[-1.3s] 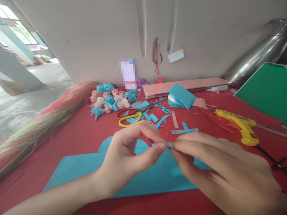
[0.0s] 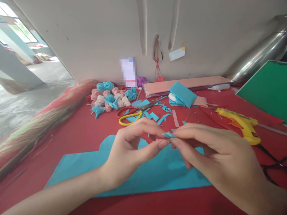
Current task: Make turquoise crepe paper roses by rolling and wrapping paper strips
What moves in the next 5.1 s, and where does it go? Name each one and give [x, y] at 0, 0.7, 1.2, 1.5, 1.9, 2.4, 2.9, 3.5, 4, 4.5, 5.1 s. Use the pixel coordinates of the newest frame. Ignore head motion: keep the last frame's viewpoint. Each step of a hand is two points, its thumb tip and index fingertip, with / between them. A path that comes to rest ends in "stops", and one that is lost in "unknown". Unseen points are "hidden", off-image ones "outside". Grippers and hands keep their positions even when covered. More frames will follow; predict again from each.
small turquoise crepe paper petal: [169, 136] [169, 142] [166, 147] [166, 147] [167, 147] [167, 146] [168, 141] [167, 146] [164, 145] [163, 147] [166, 142]
left hand: [169, 141]/[171, 141] [169, 142]/[167, 147] [167, 145]/[166, 152] [166, 146]/[166, 153] [166, 148]/[164, 156] [161, 141]/[165, 151] [169, 143]/[178, 142] [169, 147]/[175, 151] [170, 148]/[168, 154] [166, 147]/[160, 153] [166, 138]/[168, 139]
right hand: [172, 139]/[172, 147] [173, 146]/[169, 151] [178, 148]/[168, 156] [175, 146]/[166, 153] [175, 151]/[168, 158] [177, 147]/[170, 157] [170, 145]/[177, 163] [175, 148]/[173, 160] [172, 149]/[181, 176] [169, 152]/[167, 163] [170, 143]/[170, 157]

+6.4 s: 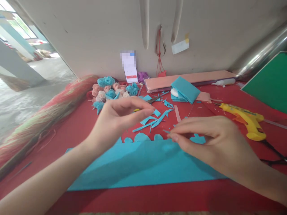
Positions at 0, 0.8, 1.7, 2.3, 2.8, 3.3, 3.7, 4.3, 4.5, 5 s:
small turquoise crepe paper petal: [167, 132] [164, 170] [164, 169] stops
left hand: [152, 114]/[156, 115] [125, 140]/[127, 142] [126, 140]/[130, 141] [128, 141]/[128, 145] [128, 141]/[129, 145] [129, 141]/[131, 142] [128, 142]/[130, 146] [128, 141]/[131, 143] [129, 141]/[130, 144] [126, 141]/[130, 142]
right hand: [174, 137]/[173, 151] [168, 168]/[170, 177] [168, 168]/[169, 176] [168, 169]/[169, 175] [168, 168]/[168, 175] [168, 168]/[168, 174] [168, 168]/[169, 175] stops

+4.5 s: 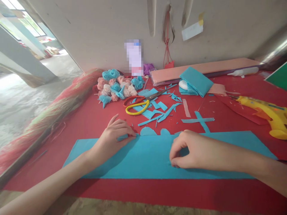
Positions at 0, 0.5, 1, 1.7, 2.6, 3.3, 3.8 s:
small turquoise crepe paper petal: [170, 163] [170, 163] [167, 144] [194, 133] [208, 136] [206, 138] [204, 137]
small turquoise crepe paper petal: [137, 135] [136, 135] [144, 141] [193, 129] hidden hidden hidden
left hand: [134, 135]/[135, 138] [131, 134]/[135, 136] [142, 137]/[141, 136] [179, 133]/[205, 124] [179, 126]/[220, 143] [191, 137]/[216, 141] [191, 136]/[212, 141]
right hand: [176, 163]/[177, 172] [176, 163]/[177, 172] [169, 145]/[173, 157] [195, 138]/[197, 155] unknown

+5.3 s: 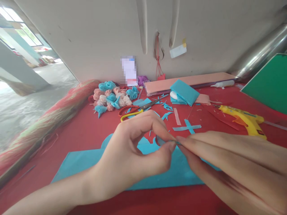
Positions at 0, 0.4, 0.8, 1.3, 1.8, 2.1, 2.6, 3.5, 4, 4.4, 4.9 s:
small turquoise crepe paper petal: [177, 143] [180, 143] [178, 143] [175, 142] [179, 138] [184, 121] [171, 136] [175, 126] [174, 128] [175, 129] [173, 131]
small turquoise crepe paper petal: [176, 143] [178, 143] [176, 142] [173, 141] [170, 133] [168, 129] [165, 123] [173, 126] [172, 129] [174, 129] [172, 132]
left hand: [171, 144]/[175, 152] [179, 145]/[182, 147] [181, 148]/[186, 149] [179, 147]/[182, 151] [180, 140]/[181, 143] [167, 128]/[179, 126] [170, 126]/[169, 113] [173, 128]/[180, 126] [170, 133]/[180, 130] [173, 131]/[180, 132] [171, 131]/[175, 139]
right hand: [195, 151]/[187, 148] [194, 148]/[188, 150] [182, 138]/[182, 154] [178, 143]/[176, 148] [195, 141]/[184, 145] [193, 123]/[187, 130] [181, 132]/[176, 142] [177, 132]/[175, 138] [184, 129]/[180, 139] [181, 130]/[178, 138] [177, 138]/[170, 136]

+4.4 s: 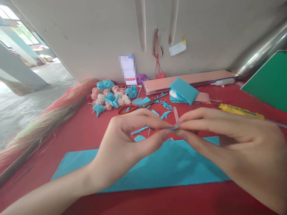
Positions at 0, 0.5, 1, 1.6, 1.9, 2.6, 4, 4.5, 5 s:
small turquoise crepe paper petal: [175, 128] [172, 131] [172, 132] [172, 131] [172, 131] [175, 136] [176, 139] [177, 143] [175, 142]
small turquoise crepe paper petal: [174, 128] [171, 131] [170, 133] [170, 133] [170, 133] [174, 137] [176, 139] [176, 142] [174, 141]
left hand: [173, 131]/[179, 132] [171, 131]/[175, 138] [168, 129]/[172, 140] [168, 130]/[171, 140] [167, 129]/[172, 139] [165, 129]/[175, 132] [175, 144]/[173, 146] [178, 145]/[175, 148] [163, 126]/[162, 133]
right hand: [180, 129]/[178, 137] [176, 137]/[170, 136] [177, 137]/[171, 140] [177, 138]/[169, 140] [176, 136]/[169, 142] [175, 148]/[189, 162] [179, 145]/[185, 165] [175, 149]/[185, 169] [171, 154]/[185, 170]

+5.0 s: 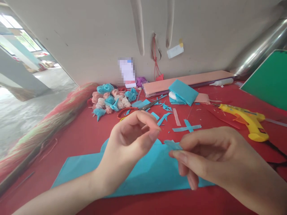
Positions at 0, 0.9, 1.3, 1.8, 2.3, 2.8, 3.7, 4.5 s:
small turquoise crepe paper petal: [173, 146] [172, 142] [173, 140] [174, 138] [173, 143] [172, 146] [174, 141] [176, 146]
small turquoise crepe paper petal: [172, 145] [171, 142] [172, 140] [173, 138] [172, 142] [172, 145] [173, 141] [175, 146]
left hand: [161, 130]/[160, 138] [171, 141]/[165, 152] [172, 139]/[170, 149] [174, 140]/[180, 141] [174, 142]/[175, 146] [176, 145]/[173, 150] [173, 144]/[187, 139] [176, 147]/[185, 147]
right hand: [169, 158]/[183, 174] [171, 144]/[170, 160] [183, 142]/[179, 160] [172, 143]/[174, 164] [185, 138]/[175, 151] [184, 139]/[173, 153] [185, 145]/[172, 149] [179, 152]/[176, 160]

